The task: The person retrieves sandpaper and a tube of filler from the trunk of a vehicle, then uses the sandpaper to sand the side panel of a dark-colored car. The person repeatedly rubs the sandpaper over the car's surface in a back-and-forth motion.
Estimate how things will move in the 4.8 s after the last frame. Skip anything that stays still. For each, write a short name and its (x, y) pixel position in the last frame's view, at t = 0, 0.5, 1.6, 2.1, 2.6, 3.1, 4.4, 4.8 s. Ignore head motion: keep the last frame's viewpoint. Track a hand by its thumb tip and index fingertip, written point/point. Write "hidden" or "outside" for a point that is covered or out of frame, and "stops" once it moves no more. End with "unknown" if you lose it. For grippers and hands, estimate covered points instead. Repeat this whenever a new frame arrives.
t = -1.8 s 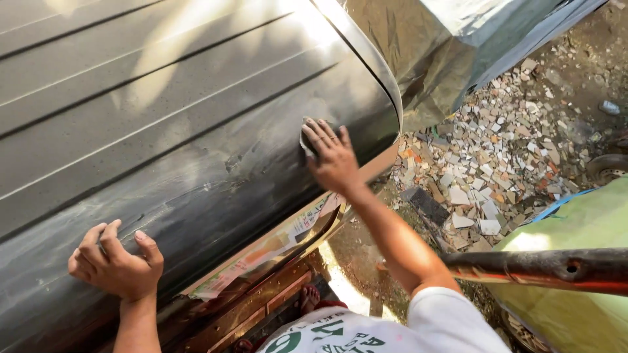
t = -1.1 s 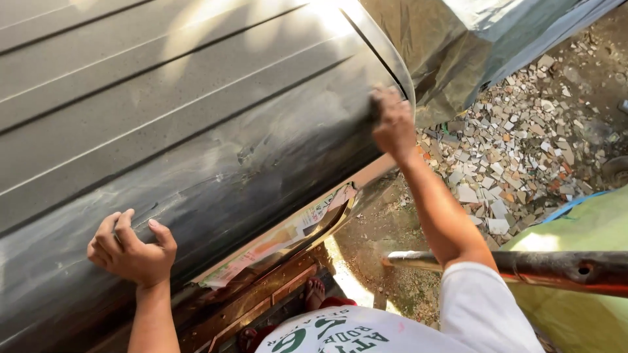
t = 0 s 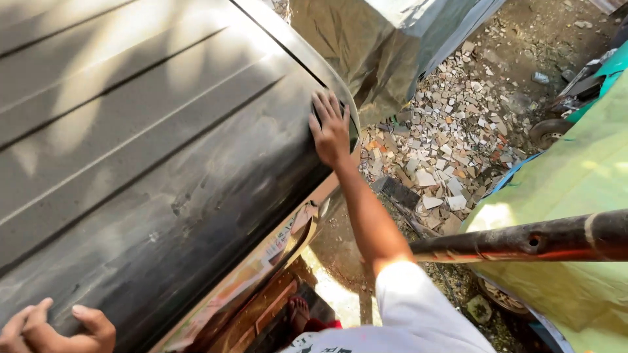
dark sandpaper piece: (326, 110) hidden (317, 126) (207, 191) (148, 201) (206, 181) hidden hidden
left hand: (73, 307)/(47, 302) (74, 313)/(51, 311) (76, 316)/(57, 308) (69, 321)/(53, 311) (80, 318)/(56, 307) (86, 316)/(60, 307) (66, 323)/(45, 314) (61, 320)/(38, 314)
right hand: (313, 115)/(316, 91) (307, 132)/(318, 108) (286, 143)/(286, 119) (232, 179)/(218, 149) (174, 215)/(151, 187) (217, 174)/(201, 164) (274, 143)/(268, 121) (274, 138)/(260, 115)

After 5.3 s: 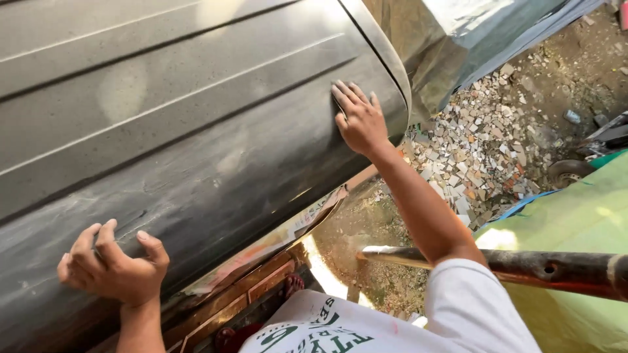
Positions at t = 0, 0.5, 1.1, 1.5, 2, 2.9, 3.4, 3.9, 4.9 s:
dark sandpaper piece: (343, 101) (334, 94) (339, 136) (336, 164) (384, 138) (384, 141) (387, 140) stops
light gray sandpaper piece: hidden hidden hidden hidden (349, 99) (362, 69) (361, 68) (337, 80) (290, 135)
left hand: (136, 238)/(113, 229) (134, 240)/(109, 232) (197, 219)/(169, 198) (333, 162)/(337, 160) (354, 108)/(353, 83) (350, 93)/(354, 71) (349, 96)/(350, 72) (330, 105)/(331, 87) (314, 140)/(311, 108)
right hand: (342, 120)/(335, 94) (337, 120)/(329, 92) (355, 133)/(344, 115) (349, 144)/(347, 146) (384, 136)/(399, 127) (383, 145)/(395, 133) (384, 145)/(396, 132) (389, 150)/(402, 133) (386, 136)/(402, 128)

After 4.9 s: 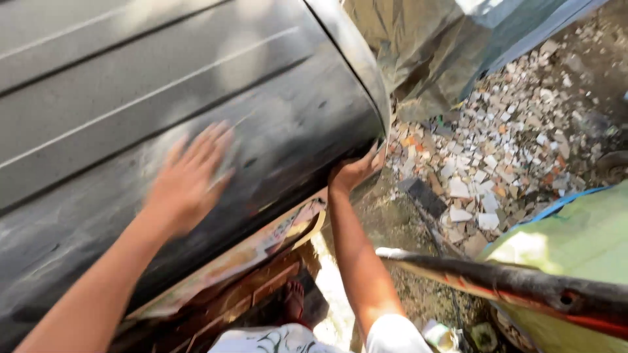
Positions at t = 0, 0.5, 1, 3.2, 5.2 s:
light gray sandpaper piece: (218, 157) (206, 191) (119, 151) (266, 191) (200, 193)
left hand: (247, 161)/(245, 123) (234, 196)/(233, 158) (156, 160)/(142, 137) (276, 187)/(274, 153) (231, 192)/(224, 154)
right hand: (357, 147)/(378, 137) (358, 162)/(378, 142) (364, 149)/(379, 139) (359, 155)/(375, 137) (359, 158)/(376, 136)

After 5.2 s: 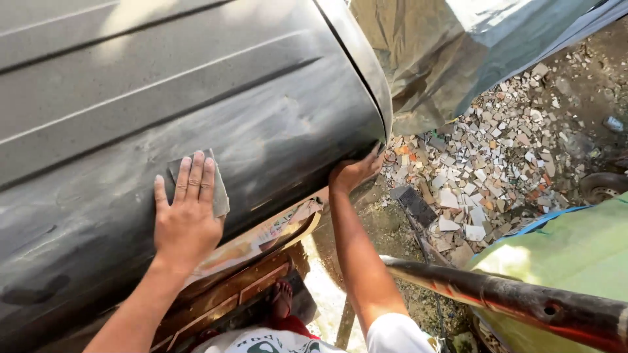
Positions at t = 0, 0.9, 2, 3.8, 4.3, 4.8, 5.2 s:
light gray sandpaper piece: (203, 182) (255, 114) (188, 147) (228, 160) (72, 239) outside outside
left hand: (233, 184)/(231, 145) (269, 139)/(260, 101) (229, 163)/(212, 127) (232, 189)/(222, 153) (94, 244)/(46, 227) outside outside
right hand: (360, 161)/(379, 141) (361, 163)/(382, 138) (360, 160)/(378, 142) (362, 148)/(380, 135) unknown

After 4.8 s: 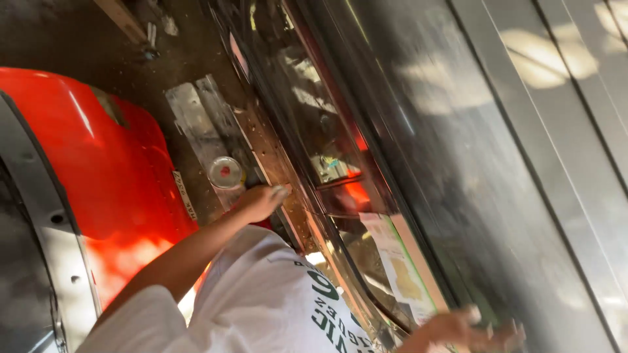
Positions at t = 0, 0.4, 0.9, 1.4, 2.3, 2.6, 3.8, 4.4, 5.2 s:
dark sandpaper piece: hidden hidden hidden (475, 167) (452, 16) (450, 24) (479, 67) (484, 66) (436, 109)
light gray sandpaper piece: (282, 190) (168, 165) (292, 71) (431, 27) outside outside (407, 62) (418, 61) hidden
left hand: (288, 188)/(290, 192) (174, 162)/(166, 171) (283, 63)/(284, 85) (431, 61)/(448, 42) outside outside (377, 71)/(419, 58) (381, 78)/(427, 58) (398, 102)/(443, 90)

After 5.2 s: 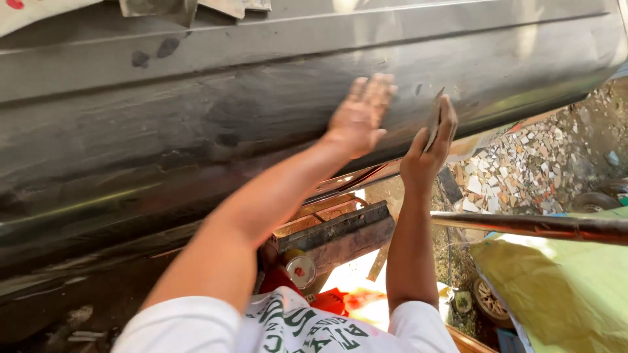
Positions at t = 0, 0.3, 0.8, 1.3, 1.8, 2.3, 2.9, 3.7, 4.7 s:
dark sandpaper piece: (434, 122) (359, 107) (290, 134) hidden hidden hidden hidden hidden (264, 141)
left hand: (376, 135)/(381, 92) (252, 166)/(250, 124) (62, 142)/(28, 109) (44, 140)/(24, 112) (39, 141)/(21, 116) (45, 139)/(23, 115) (48, 136)/(24, 114) (41, 138)/(20, 113) (44, 143)/(18, 119)
right hand: (429, 130)/(444, 101) (350, 121)/(361, 91) (297, 141)/(307, 112) (299, 115)/(315, 88) (305, 125)/(310, 88) (341, 114)/(367, 94) (304, 150)/(319, 122) (304, 149)/(308, 115) (273, 140)/(286, 112)

